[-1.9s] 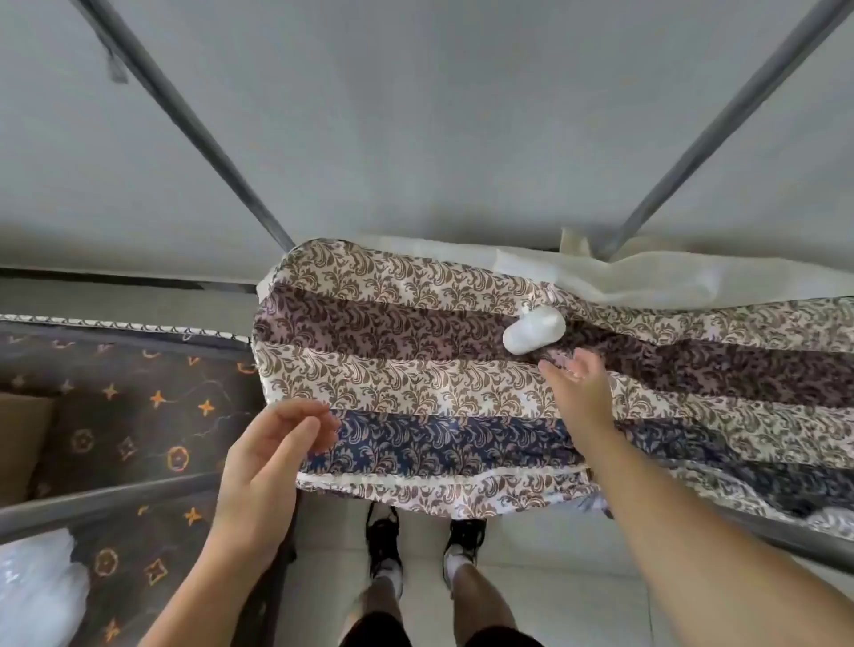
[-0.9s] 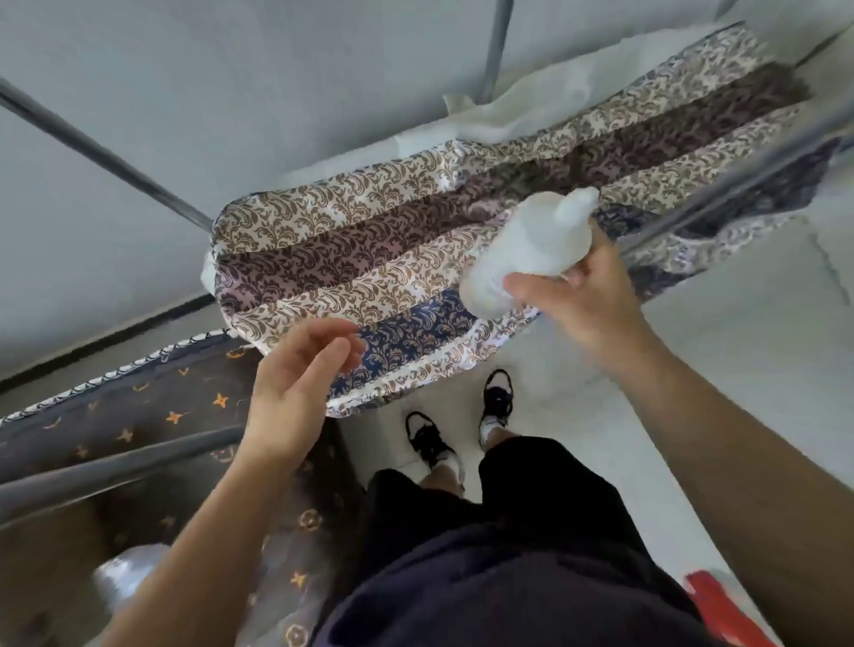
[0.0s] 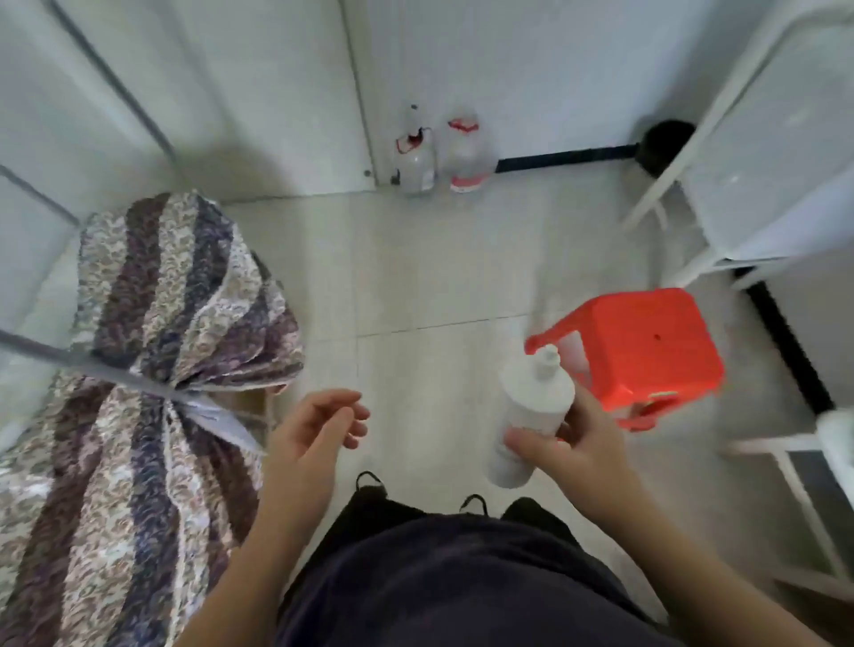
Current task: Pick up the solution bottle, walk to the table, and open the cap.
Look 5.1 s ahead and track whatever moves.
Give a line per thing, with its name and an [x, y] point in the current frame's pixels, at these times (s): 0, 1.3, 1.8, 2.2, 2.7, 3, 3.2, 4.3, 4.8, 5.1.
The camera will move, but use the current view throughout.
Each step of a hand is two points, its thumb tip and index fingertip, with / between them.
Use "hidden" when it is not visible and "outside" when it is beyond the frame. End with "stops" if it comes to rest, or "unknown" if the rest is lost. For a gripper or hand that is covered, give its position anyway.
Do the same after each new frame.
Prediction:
white solution bottle: [528, 420] outside outside outside outside outside outside outside outside outside
small white bottle cap: [547, 358] outside outside outside hidden hidden hidden hidden outside outside
left hand: [349, 411]/[363, 402] outside outside outside outside outside outside outside outside outside
right hand: [506, 434]/[522, 381] outside outside outside outside outside outside outside outside outside

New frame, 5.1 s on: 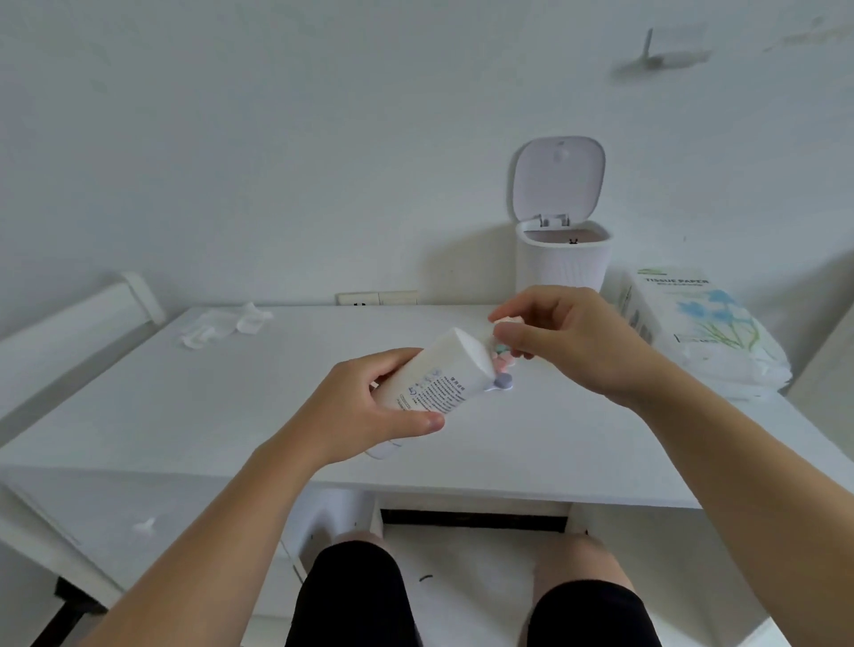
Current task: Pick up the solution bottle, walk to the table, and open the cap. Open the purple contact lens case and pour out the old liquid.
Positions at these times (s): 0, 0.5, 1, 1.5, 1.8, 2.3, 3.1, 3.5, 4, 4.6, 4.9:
white solution bottle: [432, 387] [378, 320] [364, 318] stops
small white bottle cap: [504, 334] [495, 306] [475, 323] stops
left hand: [441, 418]/[440, 356] [394, 332]/[374, 305] [381, 328]/[361, 306] [378, 332]/[361, 308] [379, 330]/[355, 304] [479, 360]/[474, 348] [490, 396]/[485, 378] [489, 402]/[483, 388] [485, 404]/[487, 388] stops
right hand: [497, 330]/[493, 328] [493, 315]/[495, 304] [478, 320]/[473, 312] [499, 330]/[498, 323] [525, 346]/[523, 343] [496, 383]/[507, 374] [494, 391]/[503, 383] [493, 394]/[504, 387] [496, 399]/[501, 394] [498, 395]/[492, 377] [500, 395]/[488, 377]

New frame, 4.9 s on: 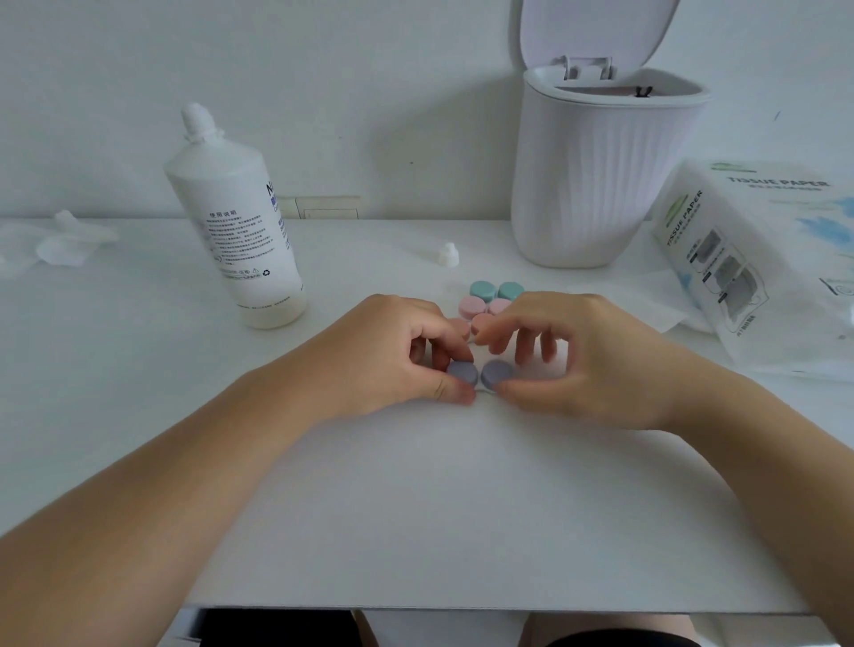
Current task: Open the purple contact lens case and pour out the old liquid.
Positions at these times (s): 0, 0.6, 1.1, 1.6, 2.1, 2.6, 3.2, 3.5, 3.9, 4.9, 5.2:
purple lens case lid: [498, 375] [500, 370] [560, 295] [551, 310] stops
left hand: [477, 396]/[478, 367] [476, 398]/[476, 366] [472, 396]/[469, 369] [470, 395]/[468, 368] [473, 395]/[471, 365] [468, 393]/[479, 365] [473, 386]/[473, 368] [471, 384]/[473, 364] [477, 379]/[465, 379] [469, 400]/[490, 360] [482, 407]/[490, 360]
right hand: [496, 387]/[475, 356] [495, 383]/[484, 367] [546, 301]/[556, 294] [547, 315]/[542, 287] [501, 385]/[491, 348] [496, 388]/[495, 370] [496, 386]/[507, 371] [496, 384]/[505, 369] [494, 384]/[509, 371] [498, 387]/[504, 370] [500, 389]/[504, 370]

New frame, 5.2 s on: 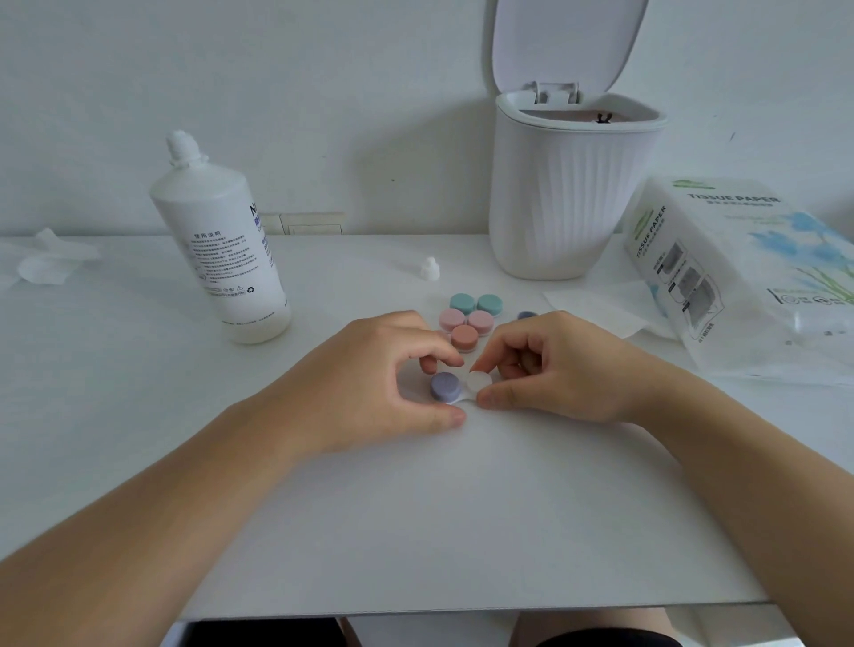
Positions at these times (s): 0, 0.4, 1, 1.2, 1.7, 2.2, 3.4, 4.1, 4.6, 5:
white contact lens case base: [464, 388] [465, 388] [466, 386] [466, 387] [463, 388] [459, 391] [458, 385] [456, 383] [452, 357] [447, 281]
purple lens case lid: [446, 386] [445, 385] [445, 381] [444, 381] [444, 384] [430, 337] hidden hidden hidden [393, 331]
white tissue sheet: [610, 307] [610, 307] [610, 307] [610, 307] [610, 307] [610, 307] [610, 307] [610, 307] [593, 309] [603, 303]
left hand: [460, 416]/[468, 371] [462, 408]/[464, 362] [460, 396]/[446, 383] [461, 394]/[462, 380] [485, 416]/[443, 377] [450, 350]/[435, 337] [447, 412]/[448, 369] [442, 403]/[446, 381] [440, 375]/[442, 356] [438, 292]/[436, 277]
right hand: [478, 398]/[483, 380] [477, 397]/[481, 380] [475, 398]/[481, 380] [476, 399]/[482, 382] [473, 399]/[480, 382] [476, 399]/[481, 383] [475, 394]/[475, 380] [588, 267]/[582, 253] [601, 307]/[600, 326] [598, 308]/[591, 323]

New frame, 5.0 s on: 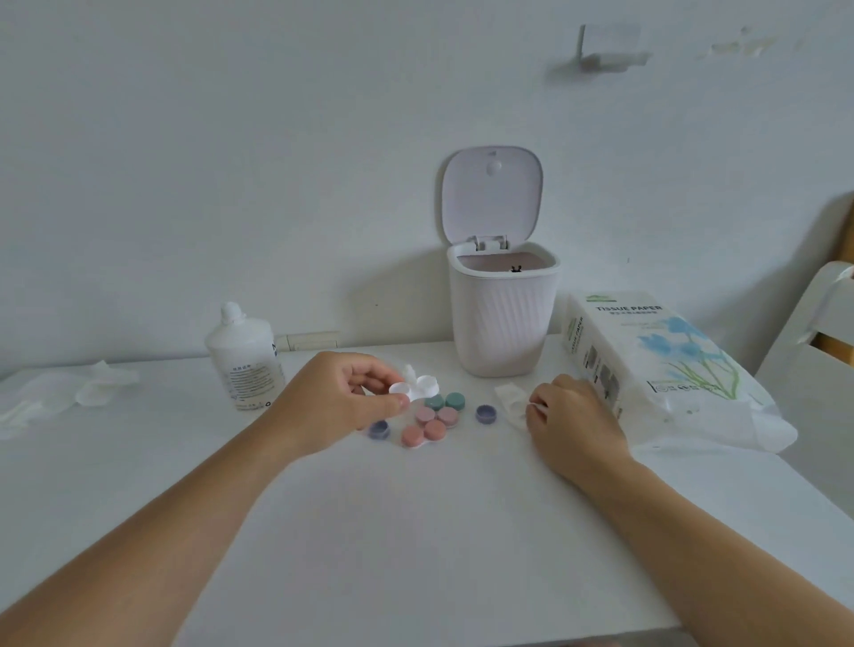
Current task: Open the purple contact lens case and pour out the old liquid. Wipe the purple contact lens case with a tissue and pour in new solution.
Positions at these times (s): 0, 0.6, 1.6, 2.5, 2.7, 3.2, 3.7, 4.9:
white contact lens case base: [414, 390] [443, 250] [487, 240] [474, 240] [473, 244] [447, 240] [438, 391] [424, 390]
white tissue sheet: [515, 402] [521, 389] [536, 382] [531, 386] [531, 386] [526, 388] [497, 369] [429, 401]
left hand: [407, 398]/[406, 387] [435, 254]/[433, 251] [471, 222]/[499, 231] [454, 225]/[486, 231] [459, 232]/[484, 238] [444, 243]/[443, 231] [425, 400]/[430, 382] [431, 404]/[436, 372]
right hand: [538, 398]/[537, 410] [536, 396]/[532, 409] [539, 393]/[534, 409] [538, 396]/[533, 411] [539, 396]/[532, 410] [540, 397]/[536, 411] [527, 368]/[523, 369] [445, 400]/[446, 424]

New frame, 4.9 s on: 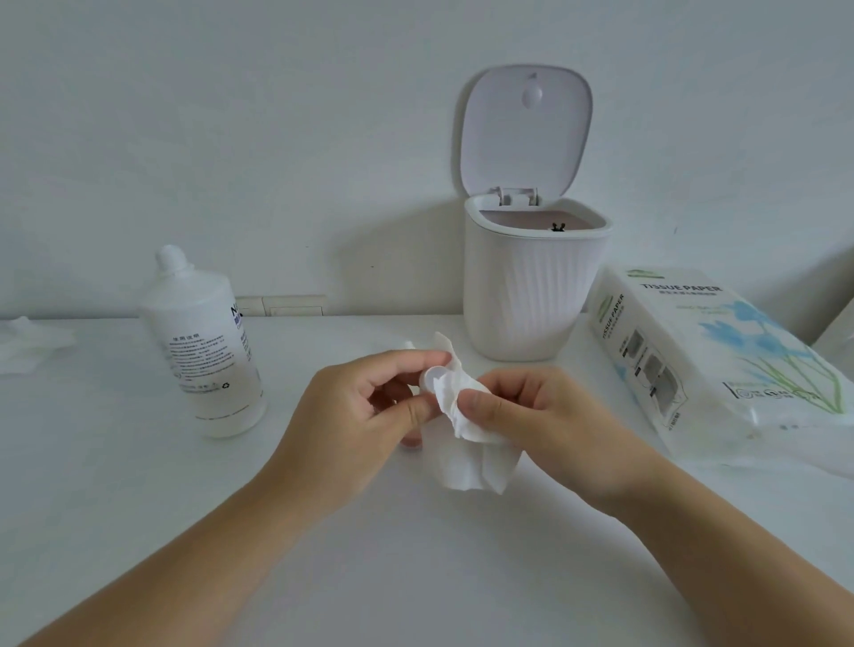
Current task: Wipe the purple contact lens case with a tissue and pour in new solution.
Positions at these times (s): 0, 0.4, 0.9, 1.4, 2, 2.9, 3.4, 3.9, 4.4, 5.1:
white contact lens case base: [435, 382] [444, 402] [454, 404] [439, 411] [442, 408] [416, 361] [442, 402] [444, 385] [444, 414] [447, 428]
white tissue sheet: [467, 424] [476, 414] [485, 402] [469, 465] [477, 454] [475, 410] [477, 372] [483, 406] [485, 437] [496, 454]
left hand: [442, 399]/[453, 359] [469, 422]/[445, 391] [479, 426]/[443, 400] [453, 434]/[452, 398] [457, 428]/[449, 394] [407, 371]/[412, 337] [439, 404]/[450, 347] [452, 415]/[453, 371] [457, 441]/[453, 404] [469, 463]/[453, 421]
right hand: [463, 396]/[461, 426] [469, 393]/[459, 417] [480, 383]/[460, 406] [449, 445]/[451, 459] [456, 429]/[469, 457] [474, 394]/[466, 407] [486, 361]/[463, 397] [478, 386]/[470, 413] [469, 419]/[470, 444] [469, 436]/[487, 464]

